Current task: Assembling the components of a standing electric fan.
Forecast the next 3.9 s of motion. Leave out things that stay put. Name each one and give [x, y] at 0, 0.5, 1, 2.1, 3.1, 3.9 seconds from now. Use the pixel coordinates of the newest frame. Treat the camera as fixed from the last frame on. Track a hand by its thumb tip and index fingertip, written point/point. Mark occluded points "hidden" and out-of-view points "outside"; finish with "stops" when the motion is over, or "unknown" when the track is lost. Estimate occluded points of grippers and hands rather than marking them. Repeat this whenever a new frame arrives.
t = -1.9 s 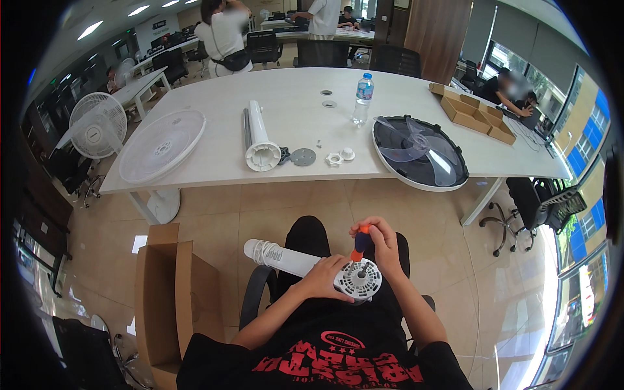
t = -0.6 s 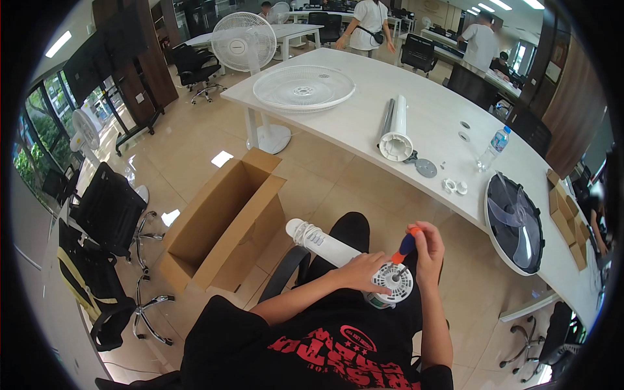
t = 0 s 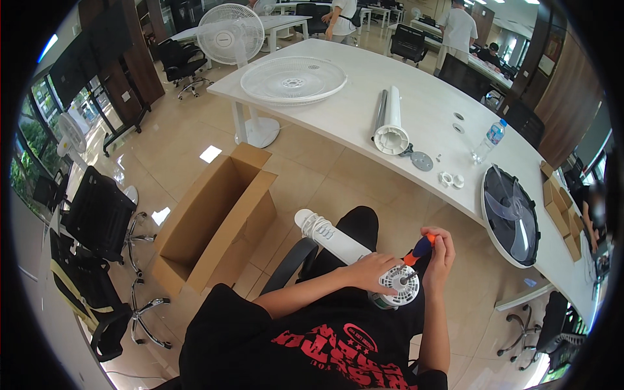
orange and blue screwdriver: [416, 253] [387, 248] [395, 248] [424, 261] [411, 242] [435, 258]
white fan motor head with neck tube: [356, 254] [333, 257] [338, 255] [368, 260] [350, 259] [374, 259]
left hand: [393, 294]/[396, 264] [379, 284]/[374, 257] [381, 283]/[377, 256] [392, 297]/[399, 271] [388, 285]/[389, 255] [405, 285]/[407, 274]
right hand: [432, 236]/[428, 232] [399, 226]/[396, 221] [406, 229]/[403, 223] [440, 247]/[440, 237] [424, 227]/[418, 215] [445, 246]/[447, 235]

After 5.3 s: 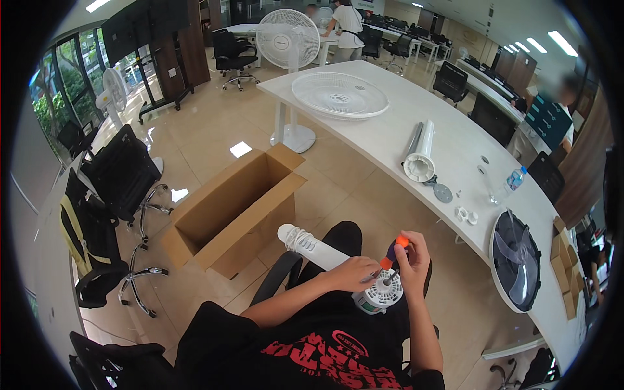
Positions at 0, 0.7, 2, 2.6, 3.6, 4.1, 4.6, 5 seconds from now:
orange and blue screwdriver: [391, 256] [417, 270] [407, 264] [400, 258] [429, 319] [425, 318] stops
white fan motor head with neck tube: [337, 262] [363, 264] [352, 260] [346, 262] [393, 280] [401, 296] stops
small metal screw: hidden hidden hidden hidden [423, 303] [440, 261] [452, 223] [458, 196]
left hand: [373, 281]/[376, 272] [391, 291]/[395, 282] [386, 287]/[387, 279] [380, 283]/[379, 275] [410, 311]/[416, 305] [441, 250]/[444, 247] [451, 197]/[453, 195] [450, 199]/[454, 195]
right hand: [396, 246]/[398, 235] [424, 263]/[430, 254] [421, 252]/[419, 245] [409, 245]/[407, 234] [429, 290]/[422, 301] [416, 305]/[412, 316] stops

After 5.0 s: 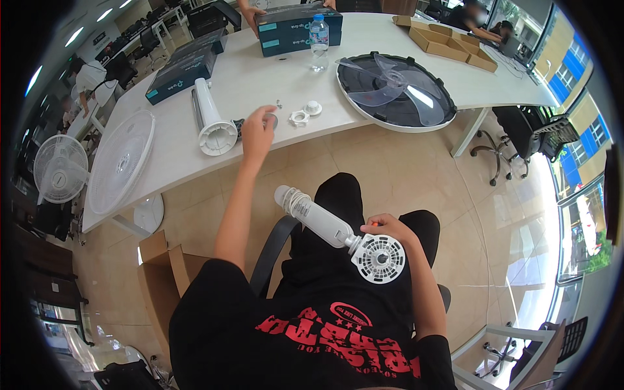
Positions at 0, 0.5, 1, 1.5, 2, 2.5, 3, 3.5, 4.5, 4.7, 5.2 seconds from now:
orange and blue screwdriver: [375, 224] [372, 221] [407, 220] [404, 230] [402, 228] [395, 225] stops
left hand: [276, 120]/[276, 112] [371, 287]/[378, 237] [370, 285]/[378, 235] [370, 282]/[377, 233] [371, 282]/[377, 233] [372, 279]/[377, 232] [372, 279]/[377, 231] [374, 283]/[379, 234] stops
right hand: [361, 228]/[370, 236] [361, 227]/[363, 227] [403, 191]/[401, 202] [427, 200]/[417, 208] [418, 203]/[410, 210] [391, 215]/[400, 199] [407, 205]/[403, 194] [401, 210]/[400, 198] [413, 210]/[406, 202] [406, 212]/[405, 197] [413, 206]/[405, 200]

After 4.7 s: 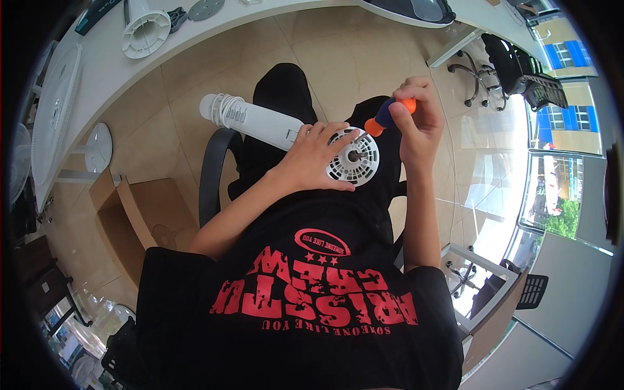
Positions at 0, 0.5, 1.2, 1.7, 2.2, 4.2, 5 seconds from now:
right hand: [396, 103]/[396, 83] [407, 97]/[395, 88] [405, 93]/[398, 81] [406, 100]/[401, 80] [401, 101]/[395, 80] [407, 104]/[405, 82] [401, 101]/[398, 79]

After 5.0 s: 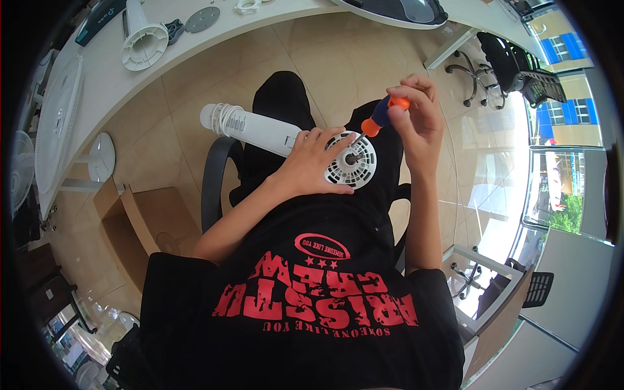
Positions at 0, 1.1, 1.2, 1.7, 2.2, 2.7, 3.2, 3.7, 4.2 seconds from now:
orange and blue screwdriver: [377, 120] [377, 114] [376, 116] hidden hidden hidden hidden [376, 118] [427, 166]
white fan motor head with neck tube: [291, 139] [287, 140] [289, 140] [286, 140] [289, 141] [291, 142] [286, 139] [284, 142] [297, 158]
small metal screw: hidden [349, 138] [346, 139] [340, 136] [294, 80] [248, 31] outside outside hidden
left hand: [348, 192]/[352, 136] [337, 149]/[343, 134] [339, 148]/[344, 135] [334, 141]/[328, 137] [239, 22]/[239, 15] [227, 19]/[223, 8] [340, 201]/[350, 140] [336, 191]/[340, 121] [345, 212]/[354, 144]
right hand: [393, 104]/[389, 83] [408, 104]/[405, 79] [407, 106]/[403, 82] [353, 92]/[352, 90] [322, 125]/[327, 134] [323, 126]/[331, 136] [323, 118]/[326, 125] [353, 102]/[357, 98] [483, 128]/[459, 138]

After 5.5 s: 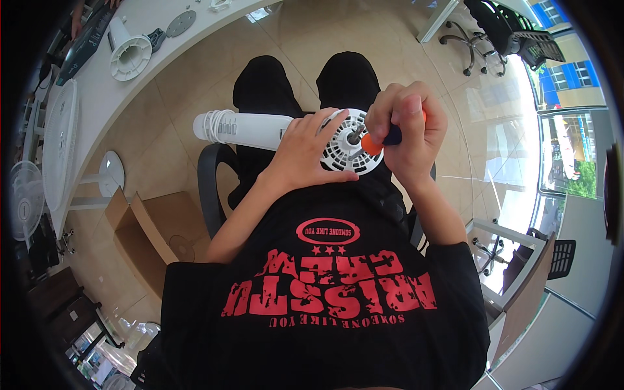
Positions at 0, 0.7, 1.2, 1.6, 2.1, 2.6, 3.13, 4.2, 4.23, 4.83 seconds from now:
orange and blue screwdriver: [382, 137] [360, 127] [369, 126] [367, 130] [365, 132] [361, 135] [360, 128] [358, 133] [363, 132] [368, 131]
white fan motor head with neck tube: [288, 133] [280, 139] [278, 142] [278, 141] [279, 138] [281, 138] [281, 137] [283, 134] stops
right hand: [403, 97]/[394, 116] [333, 143]/[360, 97] [336, 127]/[385, 90] [330, 128]/[378, 94] [346, 122]/[370, 97] [370, 122]/[361, 100] [375, 111]/[350, 91] [375, 119]/[361, 113] [374, 120]/[361, 112] [382, 115]/[361, 100]

